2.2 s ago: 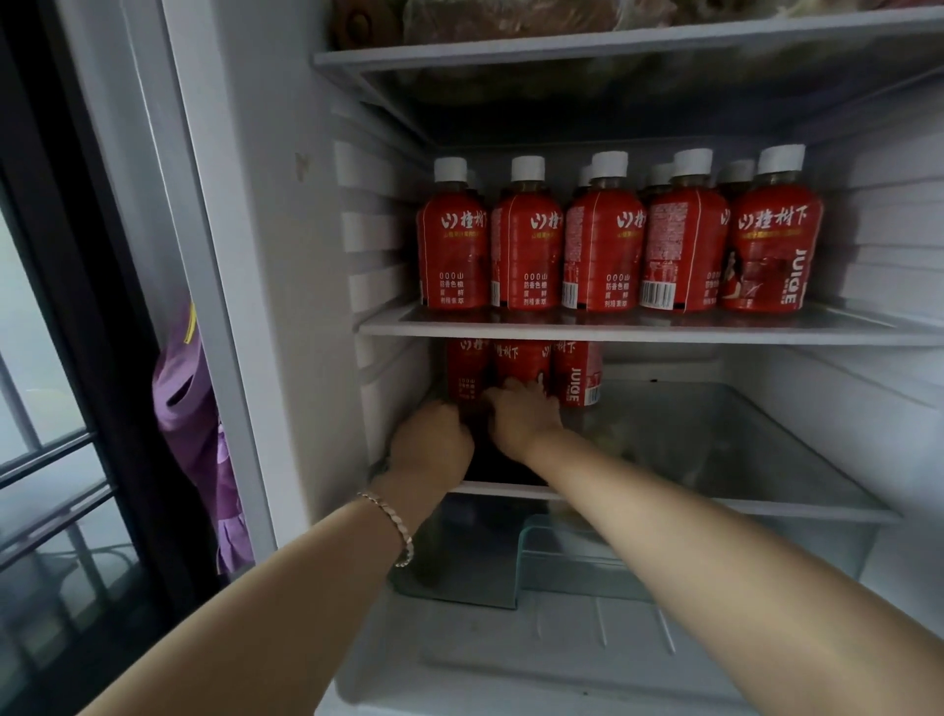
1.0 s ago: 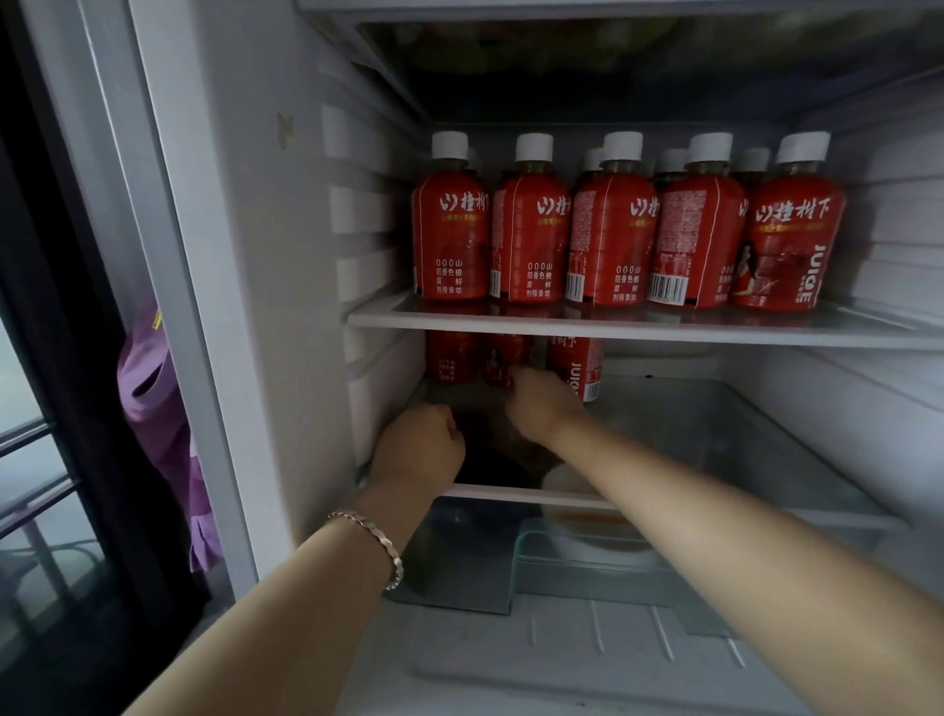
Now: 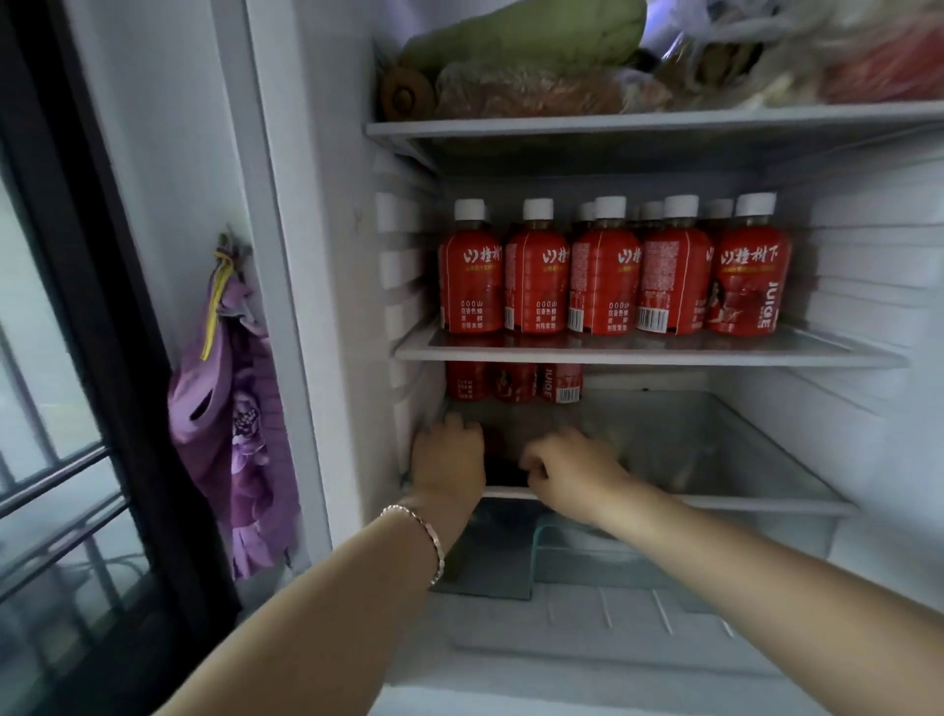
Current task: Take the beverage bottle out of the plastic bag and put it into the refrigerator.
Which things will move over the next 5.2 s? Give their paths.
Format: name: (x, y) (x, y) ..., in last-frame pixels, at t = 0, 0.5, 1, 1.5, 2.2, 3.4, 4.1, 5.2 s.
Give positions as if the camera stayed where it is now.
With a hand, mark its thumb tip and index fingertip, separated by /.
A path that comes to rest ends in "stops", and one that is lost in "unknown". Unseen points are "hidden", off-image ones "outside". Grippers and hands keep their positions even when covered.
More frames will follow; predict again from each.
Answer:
left hand: (465, 447)/(470, 430) outside unknown
right hand: (530, 462)/(516, 461) outside unknown

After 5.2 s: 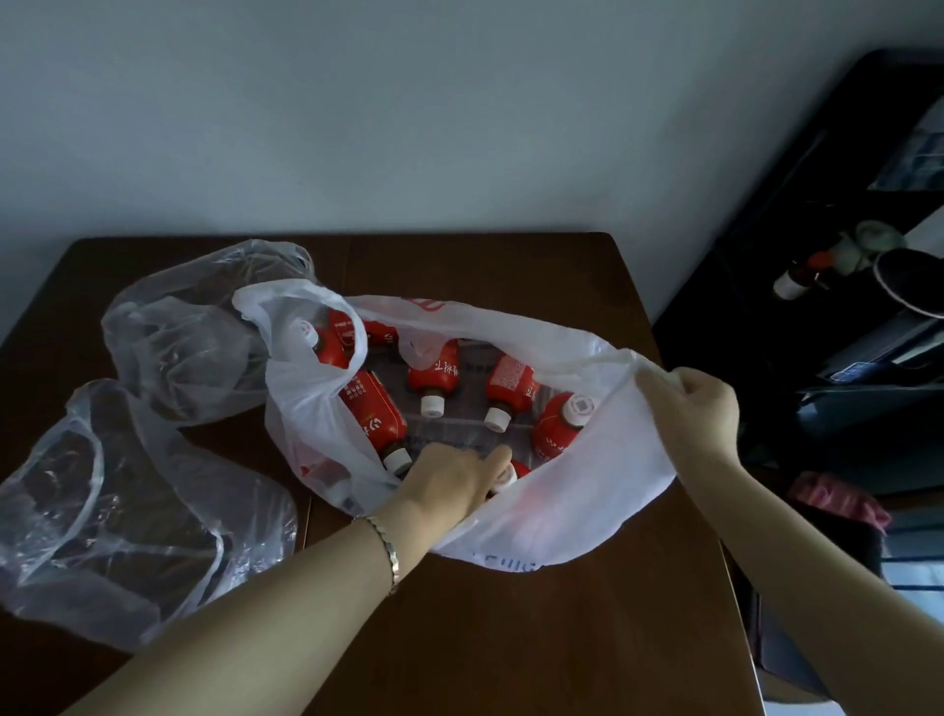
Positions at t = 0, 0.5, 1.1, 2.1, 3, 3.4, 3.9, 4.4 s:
red juice bottle with white cap: (509, 477) (516, 482) (518, 482) outside hidden hidden hidden hidden
red juice bottle with white cap: (561, 424) (561, 424) (561, 439) outside hidden hidden hidden hidden
left hand: (486, 466)/(496, 443) (525, 475)/(509, 431) (522, 473)/(501, 424) (621, 655)/(564, 569) unknown
right hand: (650, 378)/(670, 410) (597, 469)/(571, 379) (560, 436)/(562, 400) outside unknown

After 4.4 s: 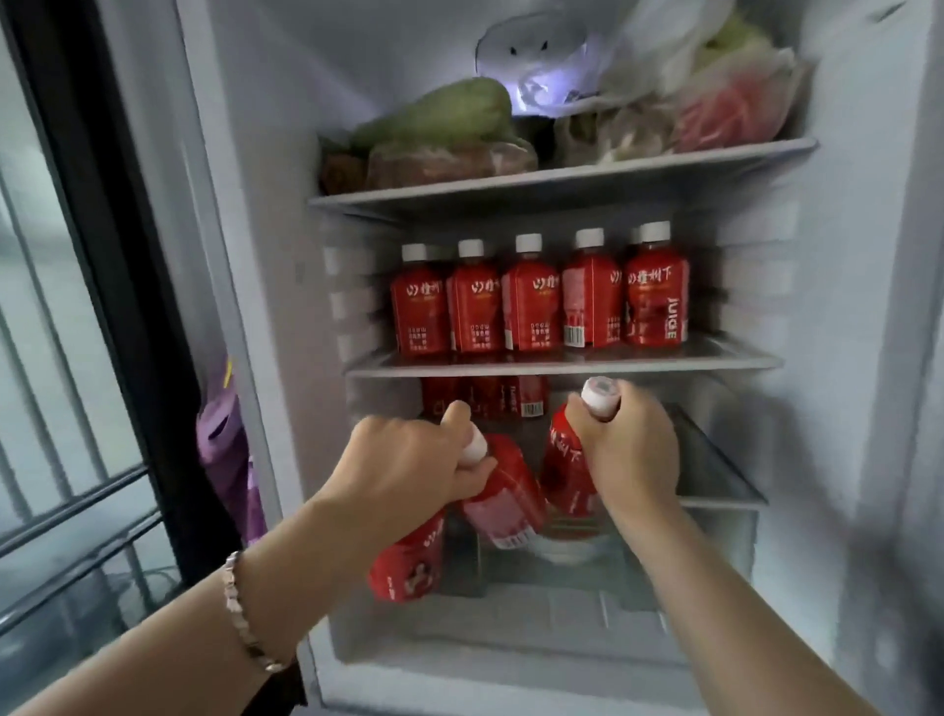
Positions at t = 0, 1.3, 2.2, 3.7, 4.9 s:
red juice bottle with white cap: (407, 552) (424, 488) (425, 486) (419, 474) (437, 409)
red juice bottle with white cap: (501, 492) (490, 439) (493, 439) (491, 440) (474, 419)
red juice bottle with white cap: (575, 458) (602, 448) (615, 432) (549, 394) (549, 394)
left hand: (503, 440)/(458, 409) (516, 396)/(481, 372) (511, 399)/(479, 372) (505, 412)/(464, 394) (430, 443)/(422, 417)
right hand: (574, 392)/(588, 410) (563, 418)/(622, 391) (586, 396)/(650, 388) (455, 456)/(465, 388) (445, 400)/(494, 366)

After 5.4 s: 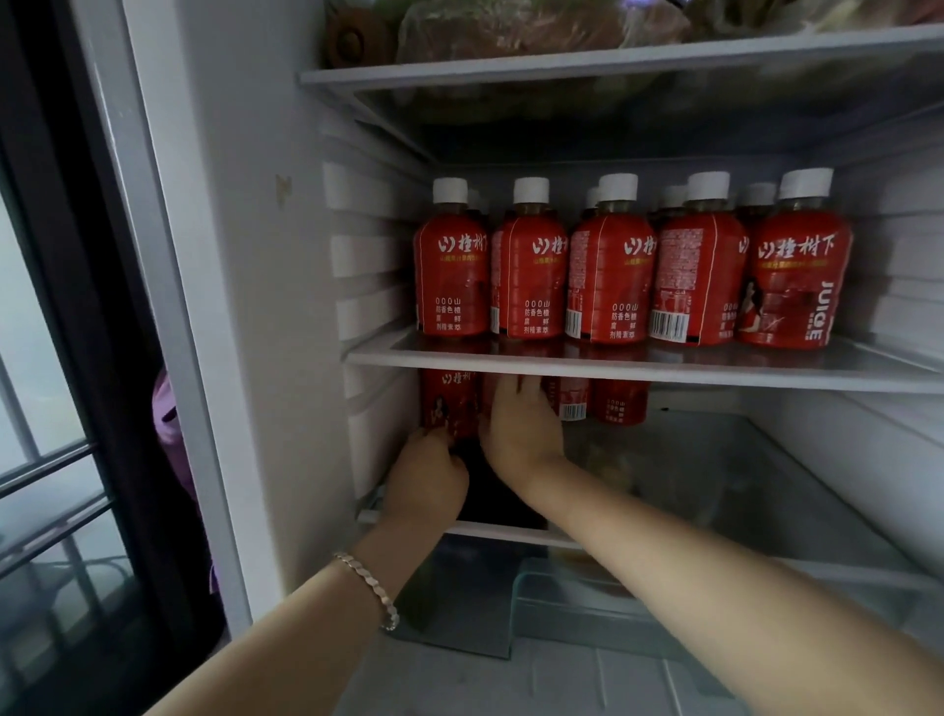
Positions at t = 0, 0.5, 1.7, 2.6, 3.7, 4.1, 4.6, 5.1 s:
right hand: (489, 411)/(502, 363) (497, 450)/(472, 444) unknown

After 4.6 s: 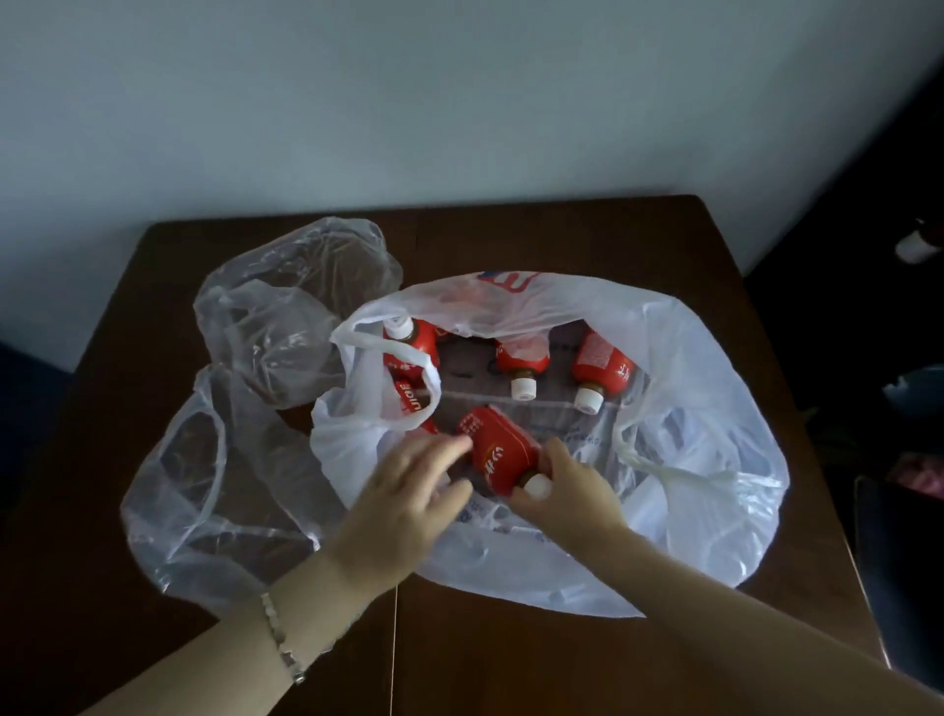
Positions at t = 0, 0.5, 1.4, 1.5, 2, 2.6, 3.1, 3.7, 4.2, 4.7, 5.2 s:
red juice bottle with white cap: (501, 450) (558, 517) hidden hidden hidden hidden hidden hidden hidden hidden hidden
red juice bottle with white cap: (413, 409) (419, 426) (502, 518) (500, 509) (509, 486) (521, 513) (501, 541) hidden hidden hidden hidden
red juice bottle with white cap: (522, 357) (522, 357) (522, 357) (522, 357) (521, 354) (511, 411) (429, 457) outside hidden hidden hidden
left hand: (454, 475)/(457, 475) (422, 477)/(446, 460) (453, 460)/(478, 425) (471, 425)/(496, 406) (497, 388)/(520, 391) (519, 366)/(506, 339) (456, 385)/(430, 353) outside unknown
right hand: (502, 492)/(532, 466) (545, 508)/(561, 479) (489, 525)/(507, 502) (512, 496)/(528, 499) (502, 503)/(520, 486) (495, 495)/(503, 449) (495, 483)/(516, 454) unknown

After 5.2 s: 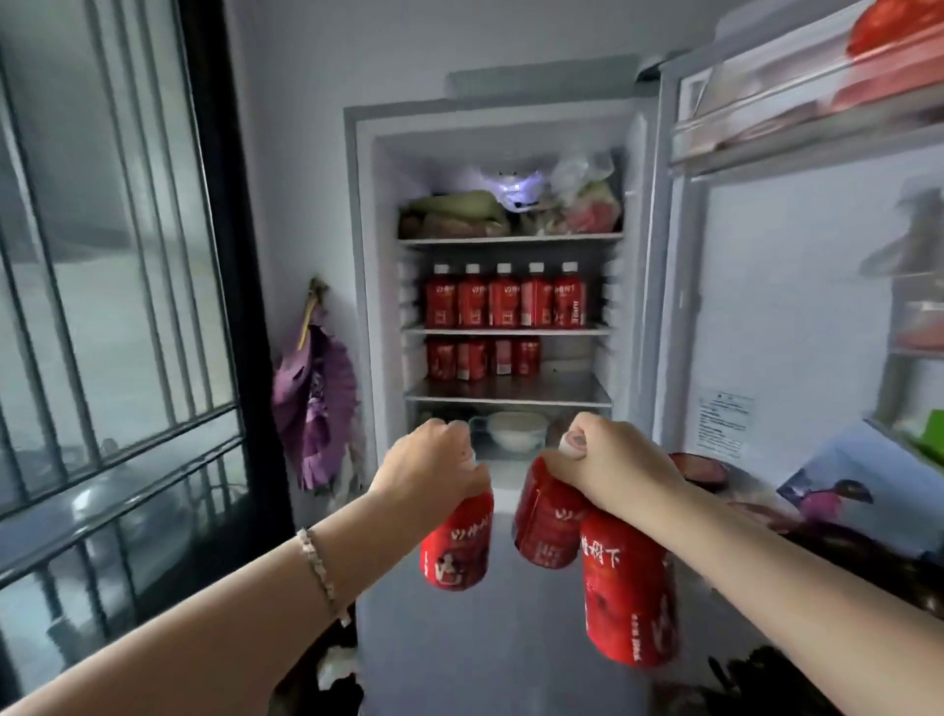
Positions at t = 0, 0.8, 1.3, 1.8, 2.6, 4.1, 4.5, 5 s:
red juice bottle with white cap: (628, 586) (532, 398) (531, 401) (548, 406) (545, 405) (535, 380) (538, 370) (523, 361)
red juice bottle with white cap: (552, 511) (511, 367) (512, 370) (526, 374) (525, 372) (493, 373) (474, 375) (463, 371)
red juice bottle with white cap: (457, 534) (483, 364) (482, 365) (495, 362) (496, 365) hidden (492, 354) (492, 354)
left hand: (485, 458)/(459, 456) (497, 339)/(486, 334) (500, 374)/(475, 341) (507, 370)/(501, 338) (513, 363)/(492, 343) (509, 374)/(494, 346) (489, 368)/(474, 345) (478, 365)/(454, 341)
right hand: (539, 449)/(576, 455) (504, 340)/(520, 347) (504, 341)/(522, 353) (518, 341)/(535, 350) (517, 341)/(536, 347) (527, 334)/(543, 332) (517, 367)/(549, 354) (490, 365)/(548, 356)

